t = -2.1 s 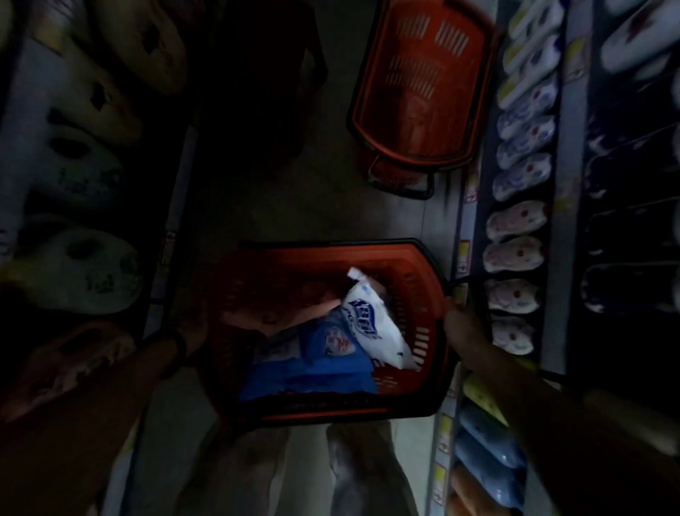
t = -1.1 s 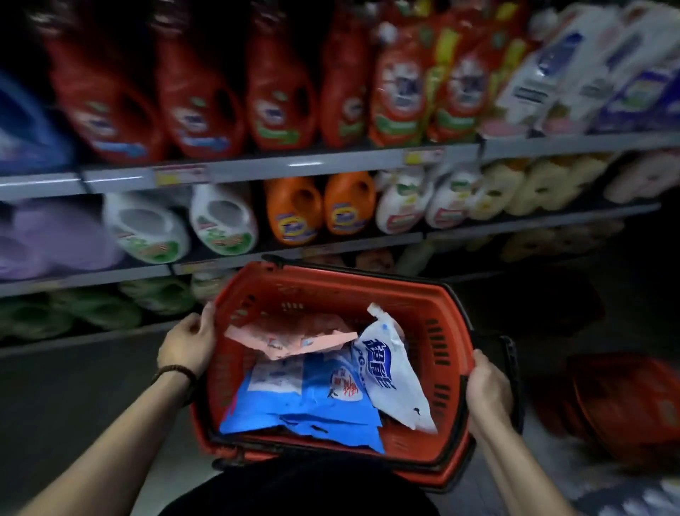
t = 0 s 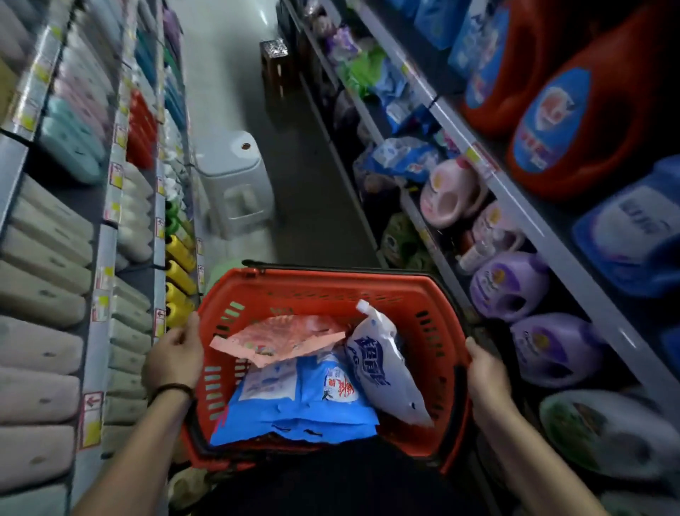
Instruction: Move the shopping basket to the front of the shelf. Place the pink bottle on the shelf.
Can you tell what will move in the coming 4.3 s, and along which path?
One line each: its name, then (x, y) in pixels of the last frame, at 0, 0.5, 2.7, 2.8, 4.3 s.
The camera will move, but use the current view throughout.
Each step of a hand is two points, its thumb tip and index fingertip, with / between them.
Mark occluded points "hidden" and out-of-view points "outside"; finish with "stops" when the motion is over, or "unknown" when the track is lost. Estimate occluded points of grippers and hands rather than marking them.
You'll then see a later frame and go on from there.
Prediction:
red shopping basket: (327, 367) (299, 230) hidden hidden (302, 143)
left hand: (191, 309)/(198, 342) (183, 192)/(192, 225) unknown
right hand: (464, 337)/(451, 347) (411, 198)/(404, 217) unknown

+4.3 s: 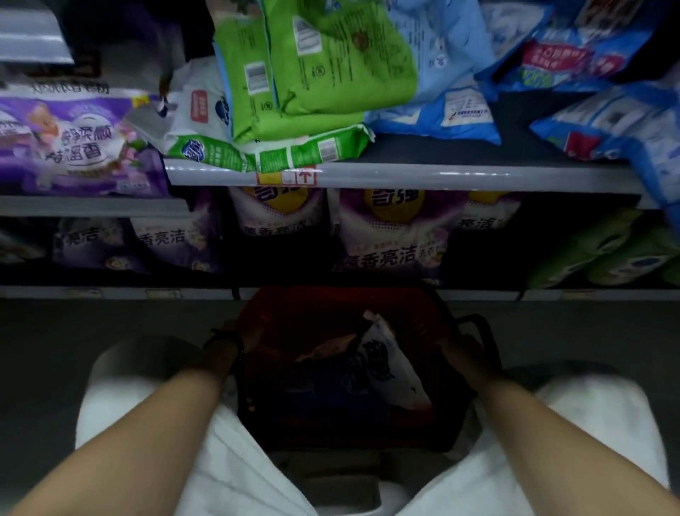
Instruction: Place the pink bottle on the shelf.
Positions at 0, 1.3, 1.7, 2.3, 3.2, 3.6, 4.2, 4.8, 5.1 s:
left hand: (279, 314)/(262, 312) outside unknown
right hand: (437, 338)/(438, 356) outside unknown

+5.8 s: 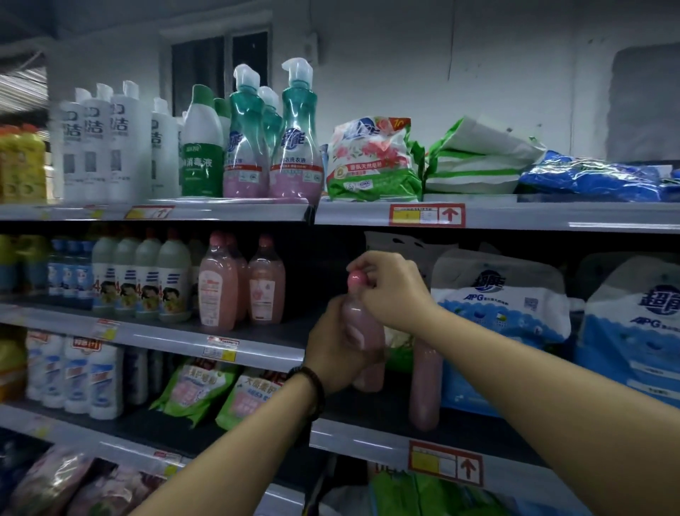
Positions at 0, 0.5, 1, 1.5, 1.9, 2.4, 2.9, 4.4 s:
pink bottle: (363, 332) (271, 279) (263, 274) (261, 278) (259, 288) stops
pink bottle: (425, 381) (425, 381) (425, 381) (425, 381) (426, 369) (419, 367) (379, 319) (298, 291)
left hand: (389, 354)/(358, 300) (298, 297)/(265, 254) (282, 285)/(245, 255) (276, 309)/(240, 289) (395, 359)/(390, 327) (434, 383)/(408, 363) (377, 330)/(367, 307) (305, 350)/(295, 323)
right hand: (360, 281)/(349, 269) (309, 288)/(319, 269) (315, 309)/(321, 303) (338, 308)/(337, 304) (418, 334)/(439, 308) (398, 329)/(414, 323) (393, 348)/(385, 314) (311, 319)/(331, 294)

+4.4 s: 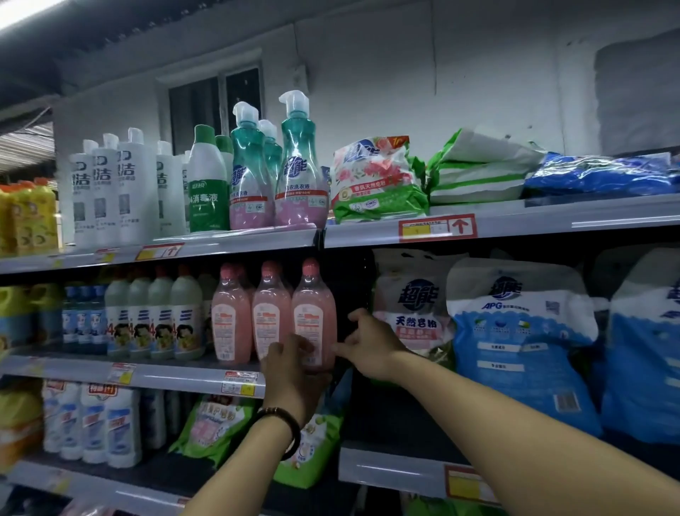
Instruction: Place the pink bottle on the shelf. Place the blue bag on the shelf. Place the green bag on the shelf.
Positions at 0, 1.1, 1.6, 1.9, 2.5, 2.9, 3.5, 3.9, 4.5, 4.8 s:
blue and white detergent bag: (521, 340) (525, 340) (511, 346) (523, 357) outside outside outside outside outside outside
left hand: (325, 377)/(313, 350) (546, 381)/(482, 337) (529, 390)/(485, 358) (548, 422)/(496, 369) outside outside outside outside (632, 475)/(642, 481) outside
right hand: (328, 344)/(346, 316) (597, 392)/(600, 368) (548, 394)/(561, 365) (571, 422)/(577, 380) outside outside outside outside outside/(672, 457) outside

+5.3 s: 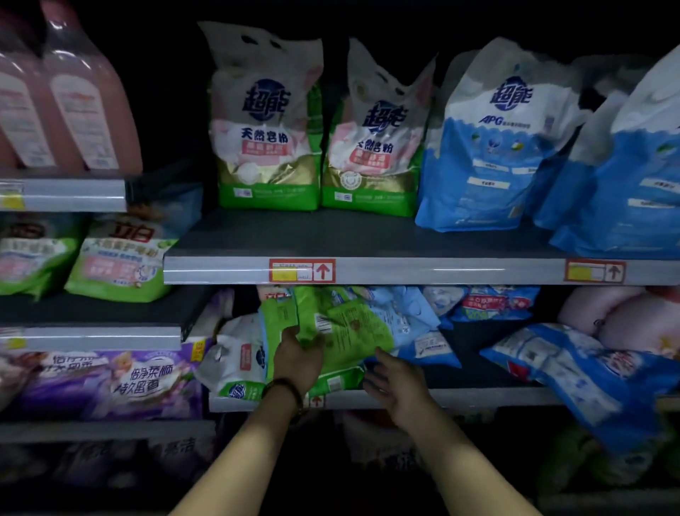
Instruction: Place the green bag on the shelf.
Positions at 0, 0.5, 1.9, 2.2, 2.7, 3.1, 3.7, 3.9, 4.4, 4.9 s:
green and blue detergent bag: (356, 325) (356, 330) (142, 371) (60, 359) (29, 320) (13, 285) (22, 260) (15, 259) outside outside
left hand: (326, 336)/(299, 328) (333, 312)/(318, 345) outside outside outside outside (19, 294)/outside (20, 315)/outside (8, 330)/outside (158, 369)/(154, 352)
right hand: (371, 353)/(371, 361) (359, 339)/(363, 344) (151, 383)/(144, 388) (48, 356)/(43, 361) outside outside (8, 254)/(35, 252) (0, 278)/(55, 267) (5, 305)/(23, 285) (149, 365)/(152, 355)

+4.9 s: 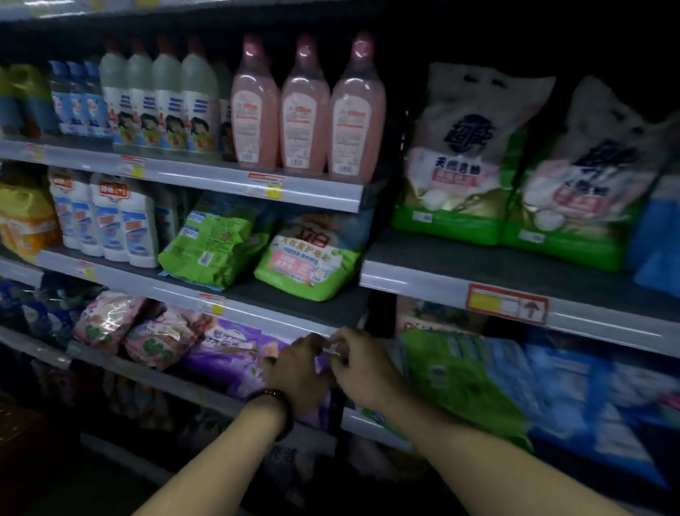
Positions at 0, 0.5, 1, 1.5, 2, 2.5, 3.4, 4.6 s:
green and blue detergent bag: (478, 378) (466, 376) (465, 378) (470, 399) (440, 397) (343, 391) (270, 286) (289, 257)
left hand: (334, 365)/(327, 348) (453, 410)/(425, 397) (458, 375)/(421, 377) (469, 388)/(465, 397) (447, 424)/(432, 403) (309, 415)/(272, 415) (290, 353)/(221, 309) (305, 295)/(278, 258)
right hand: (329, 359)/(328, 350) (484, 422)/(485, 434) (491, 405)/(494, 420) (509, 415)/(509, 430) (488, 421)/(481, 418) (357, 393)/(367, 387) (283, 285)/(284, 278) (319, 252)/(335, 251)

